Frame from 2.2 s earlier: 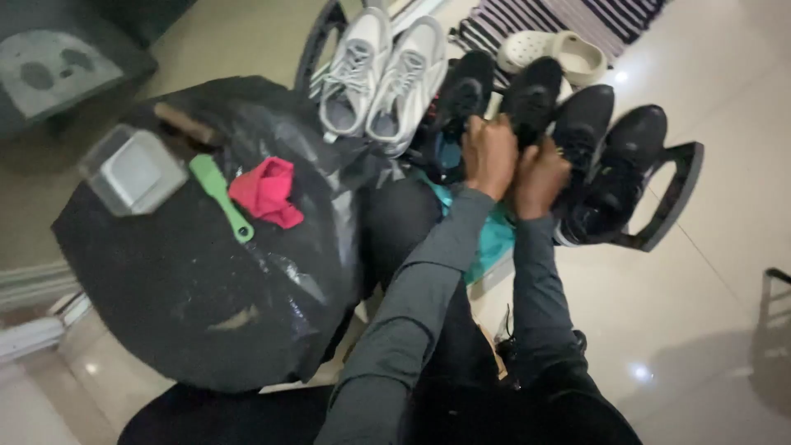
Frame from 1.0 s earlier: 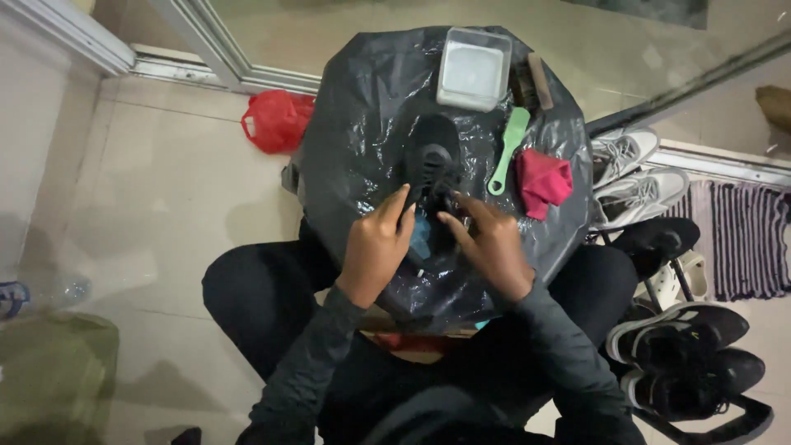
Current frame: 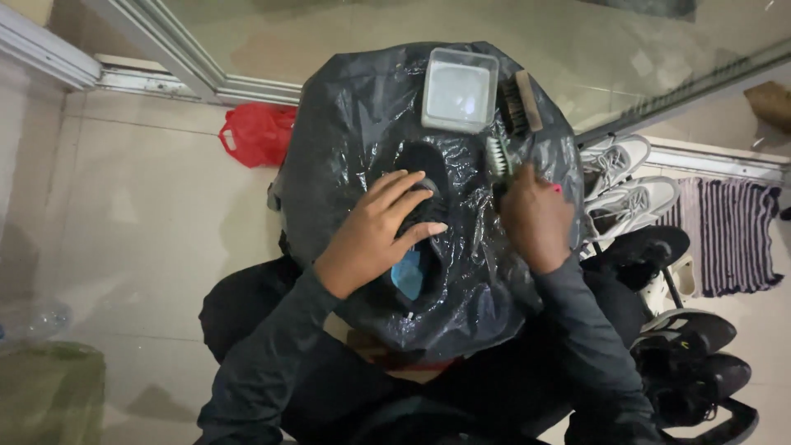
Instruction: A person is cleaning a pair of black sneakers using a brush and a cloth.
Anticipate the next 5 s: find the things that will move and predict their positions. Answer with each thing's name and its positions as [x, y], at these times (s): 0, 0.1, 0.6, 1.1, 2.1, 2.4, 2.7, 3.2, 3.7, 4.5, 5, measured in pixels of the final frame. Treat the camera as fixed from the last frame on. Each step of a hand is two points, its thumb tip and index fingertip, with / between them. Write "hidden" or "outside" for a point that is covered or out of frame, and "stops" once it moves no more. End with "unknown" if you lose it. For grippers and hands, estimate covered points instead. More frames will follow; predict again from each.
black sneaker with blue insole: [418, 220] [412, 218] [403, 221] [398, 214] stops
green plastic brush: [501, 166] [508, 158] [477, 78] [465, 79] [476, 77] [472, 82] [472, 80] [457, 139] [455, 157] [462, 161] [449, 150]
left hand: [441, 228]/[433, 191] [437, 230]/[429, 193] [447, 258]/[436, 214] [433, 277]/[435, 221] [435, 253]/[432, 231] [438, 255]/[435, 233] [438, 255]/[435, 233] [433, 254]/[436, 242] [428, 247]/[432, 247] stops
right hand: [511, 192]/[523, 179] [520, 181]/[535, 175] [504, 95]/[497, 80] [482, 89]/[473, 81] [482, 92]/[487, 80] [480, 96]/[483, 82] [481, 93]/[483, 79] [472, 144]/[468, 131] [464, 154]/[464, 147] [469, 159]/[469, 147] [458, 153]/[456, 145]

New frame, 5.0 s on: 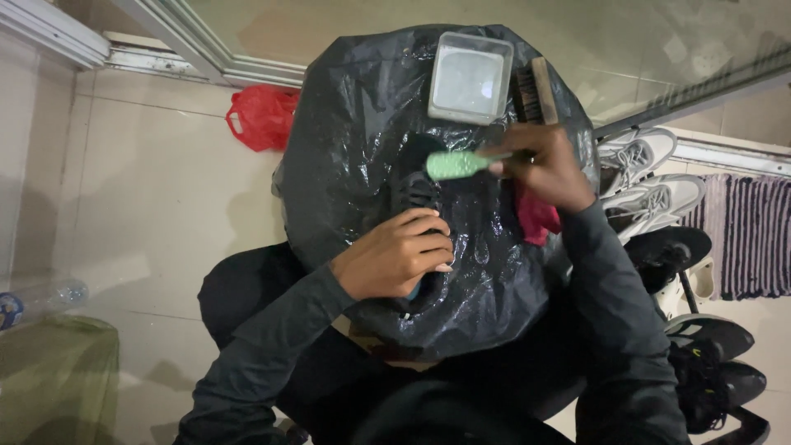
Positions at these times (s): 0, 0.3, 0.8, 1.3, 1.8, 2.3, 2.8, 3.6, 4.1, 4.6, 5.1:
green plastic brush: [473, 162] [454, 149] [438, 147] [411, 152] [422, 155] [475, 151] [483, 152] [466, 143] [435, 147] [507, 77] [467, 75]
right hand: [486, 167]/[485, 159] [463, 159]/[466, 147] [452, 157]/[451, 147] [423, 163]/[426, 157] [438, 159]/[436, 153] [491, 164]/[491, 151] [500, 164]/[499, 153] [485, 152]/[477, 139] [461, 153]/[449, 151] [513, 100]/[527, 94] [480, 86]/[482, 84]

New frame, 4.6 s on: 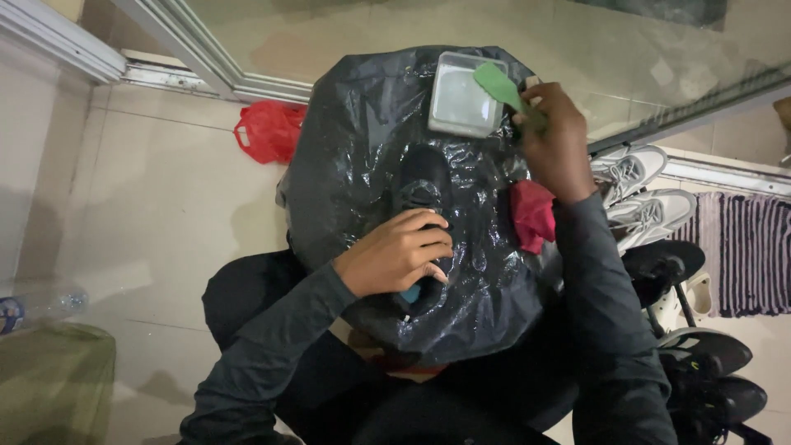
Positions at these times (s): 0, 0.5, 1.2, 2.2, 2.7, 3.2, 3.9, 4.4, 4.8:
black sneaker with blue insole: [420, 224] [419, 224] [420, 225] [422, 222] [410, 201] [401, 188] [407, 196] stops
green plastic brush: [509, 95] [471, 92] [460, 108] [488, 96] [501, 93] [512, 108] [472, 177] [481, 162] [472, 188]
left hand: [450, 280]/[448, 252] [449, 281]/[447, 252] [449, 283]/[450, 252] [435, 255]/[450, 247] [412, 221]/[429, 217] [384, 194]/[407, 202] [396, 214]/[405, 216] [390, 218]/[402, 217] [389, 217]/[401, 218]
right hand: [515, 116]/[528, 111] [483, 103]/[485, 101] [469, 112]/[470, 111] [502, 105]/[500, 102] [516, 105]/[513, 96] [533, 116]/[532, 123] [501, 173]/[490, 165] [507, 160]/[498, 156] [498, 176]/[491, 175]

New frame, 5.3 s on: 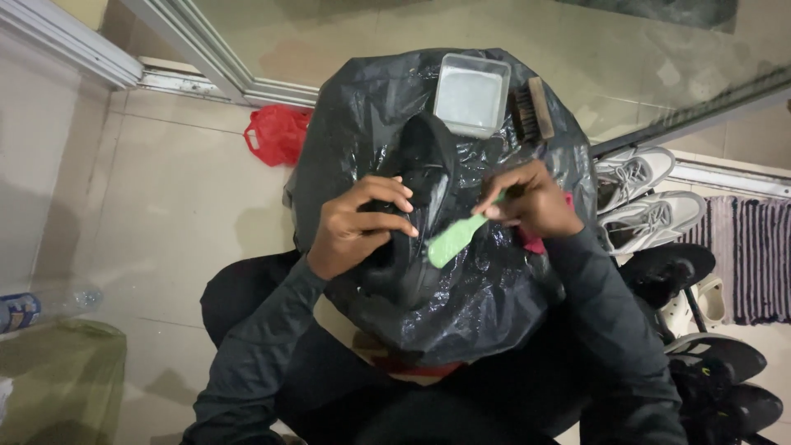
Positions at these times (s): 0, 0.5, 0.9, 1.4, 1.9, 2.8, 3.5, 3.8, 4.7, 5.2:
black sneaker with blue insole: [414, 206] [413, 208] [417, 217] [416, 218] [413, 216] [416, 215] [414, 205] [416, 207] [431, 225] [431, 231]
green plastic brush: [468, 229] [482, 183] [481, 188] [480, 191] [485, 202] [475, 209] [497, 168] [501, 170] [509, 150] [505, 156]
left hand: [401, 221]/[410, 231] [400, 236]/[411, 236] [413, 243]/[421, 247] [415, 239]/[420, 247] [417, 235]/[419, 242] [414, 230]/[417, 240] [397, 210]/[405, 227] [393, 211]/[403, 226] [407, 240]/[404, 254] [410, 248]/[406, 261]
right hand: [488, 207]/[481, 208] [504, 172]/[500, 177] [503, 181]/[499, 173] [503, 181]/[502, 178] [503, 189]/[504, 181] [494, 199]/[493, 192] [511, 172]/[511, 165] [522, 166]/[522, 159] [528, 150]/[524, 144] [526, 153]/[521, 150]

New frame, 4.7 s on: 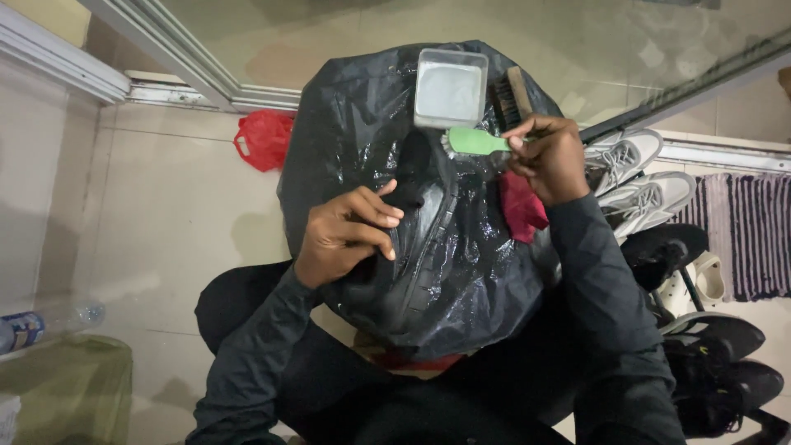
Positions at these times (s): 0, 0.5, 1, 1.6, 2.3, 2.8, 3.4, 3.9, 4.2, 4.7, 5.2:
black sneaker with blue insole: [414, 222] [414, 228] [413, 231] [407, 222] [416, 215] [431, 220] [422, 208] [399, 193] [398, 186] [388, 183] [380, 174]
green plastic brush: [492, 143] [488, 150] [493, 96] [470, 97] [479, 98] [481, 101] [485, 104] [507, 94] [490, 107] [484, 105] [479, 107]
left hand: [391, 239]/[389, 252] [394, 246]/[391, 259] [403, 250]/[403, 262] [423, 251]/[417, 258] [421, 243]/[431, 257] [442, 263]/[450, 256] [438, 250]/[445, 237] [381, 213]/[363, 215] [374, 204]/[352, 213] [344, 187]/[335, 191] [330, 183]/[328, 190]
right hand: [511, 142]/[507, 137] [508, 145]/[503, 142] [520, 116]/[513, 103] [491, 115]/[484, 106] [505, 128]/[498, 112] [498, 135]/[499, 113] [499, 136]/[502, 111] [520, 121]/[525, 105] [508, 126]/[513, 104] [504, 128]/[507, 108] [502, 132]/[503, 111]

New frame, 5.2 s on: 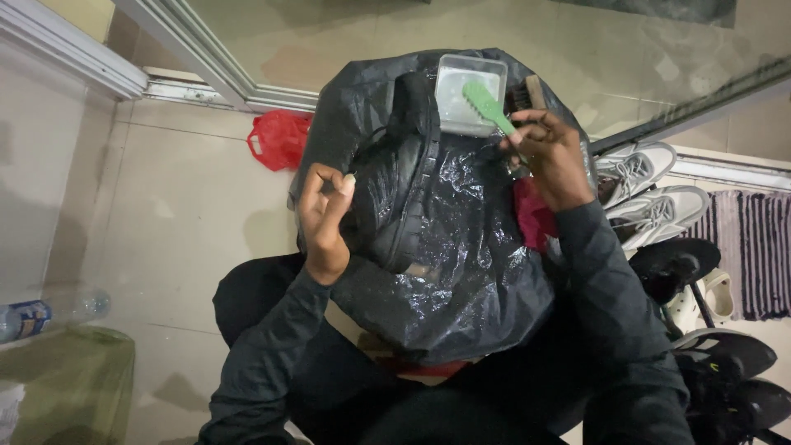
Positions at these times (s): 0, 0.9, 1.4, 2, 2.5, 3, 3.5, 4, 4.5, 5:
black sneaker with blue insole: [395, 174] [413, 171] [414, 171] [414, 171] [412, 178] [408, 174] [394, 162] [393, 160] [394, 155] [397, 151]
green plastic brush: [493, 111] [435, 214] [431, 216] [429, 201] [431, 215] [445, 217] [460, 179] [459, 186] [462, 210] [450, 213]
left hand: [345, 181]/[343, 188] [345, 215]/[373, 183] [354, 215]/[376, 195] [354, 228]/[381, 178] [354, 217]/[380, 167] [385, 189]/[379, 167] [359, 169]/[350, 138] [357, 178]/[347, 152] [349, 178]/[329, 155] [358, 181]/[343, 160]
right hand: [516, 137]/[517, 116] [449, 202]/[450, 207] [447, 206]/[449, 214] [454, 191]/[454, 202] [446, 205]/[446, 210] [461, 201]/[460, 209] [477, 172]/[480, 181] [472, 176]/[478, 183] [478, 194]/[478, 197] [471, 195]/[475, 206]

